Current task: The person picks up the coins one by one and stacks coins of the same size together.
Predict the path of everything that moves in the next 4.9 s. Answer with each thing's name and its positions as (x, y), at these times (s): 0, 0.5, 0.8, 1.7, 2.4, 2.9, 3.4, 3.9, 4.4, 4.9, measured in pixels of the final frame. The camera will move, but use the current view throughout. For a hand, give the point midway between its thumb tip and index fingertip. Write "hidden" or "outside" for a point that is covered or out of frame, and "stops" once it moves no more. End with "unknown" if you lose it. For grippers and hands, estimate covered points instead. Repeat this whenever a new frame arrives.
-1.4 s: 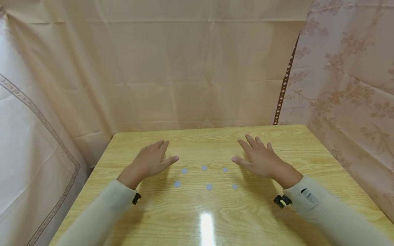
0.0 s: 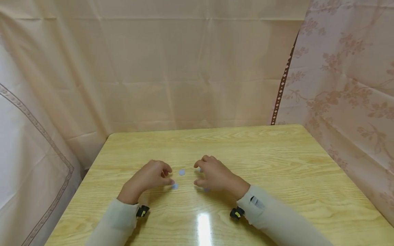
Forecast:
large silver coin: (175, 186) (175, 186) (175, 186) (179, 187) (186, 192) (188, 193) (189, 194) (192, 195) stops
left hand: (174, 178) (172, 187) (172, 187) (178, 189) (184, 193) (185, 193) (187, 195) stops
right hand: (195, 175) (188, 185) (184, 188) (182, 188) (188, 193) (190, 193) (192, 194) stops

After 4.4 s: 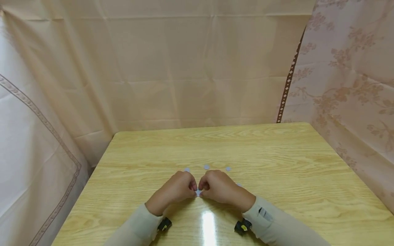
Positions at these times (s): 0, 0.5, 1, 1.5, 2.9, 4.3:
left hand: (195, 194) (195, 193) (191, 183) (188, 167) stops

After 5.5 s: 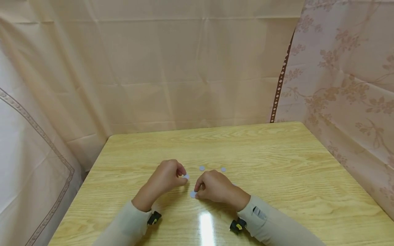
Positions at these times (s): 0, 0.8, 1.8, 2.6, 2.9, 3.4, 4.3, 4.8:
large silver coin: (187, 177) (192, 189) (194, 193) (194, 193) (194, 194) (193, 194) (186, 192) (185, 192)
left hand: (186, 179) (191, 190) (192, 195) (191, 195) (191, 195) (191, 195) (184, 193) (184, 191)
right hand: (196, 195) (197, 197) (199, 196) (199, 196) (199, 196) (201, 192) (214, 183) (212, 187)

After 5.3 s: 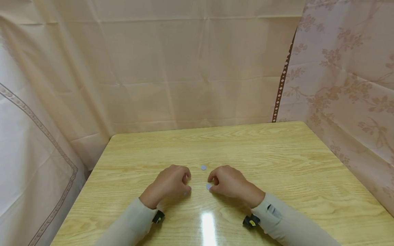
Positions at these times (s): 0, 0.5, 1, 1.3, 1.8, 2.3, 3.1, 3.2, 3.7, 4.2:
left hand: (190, 184) (193, 177) (193, 172) (196, 169) (202, 166) (198, 172) (188, 192) (188, 191) (200, 171) (204, 168)

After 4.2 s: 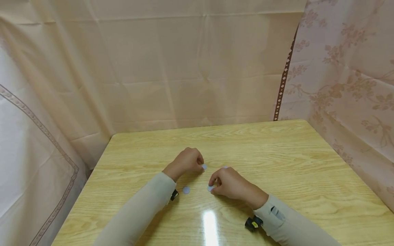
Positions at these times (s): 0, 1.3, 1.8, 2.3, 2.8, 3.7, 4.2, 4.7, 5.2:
medium silver coin: (204, 167) (203, 166) (202, 167) (204, 173) (208, 182) (208, 187) stops
left hand: (204, 167) (203, 168) (201, 169) (203, 175) (208, 184) (205, 188) stops

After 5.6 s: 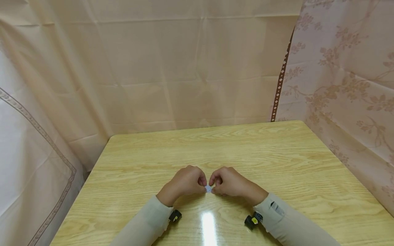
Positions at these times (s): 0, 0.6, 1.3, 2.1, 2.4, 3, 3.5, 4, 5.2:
left hand: (204, 189) (205, 190) (206, 190) (207, 190) (207, 190) (207, 190) (206, 191) (211, 179) (224, 170)
right hand: (212, 189) (212, 189) (213, 187) (228, 177) (232, 181) (233, 186) stops

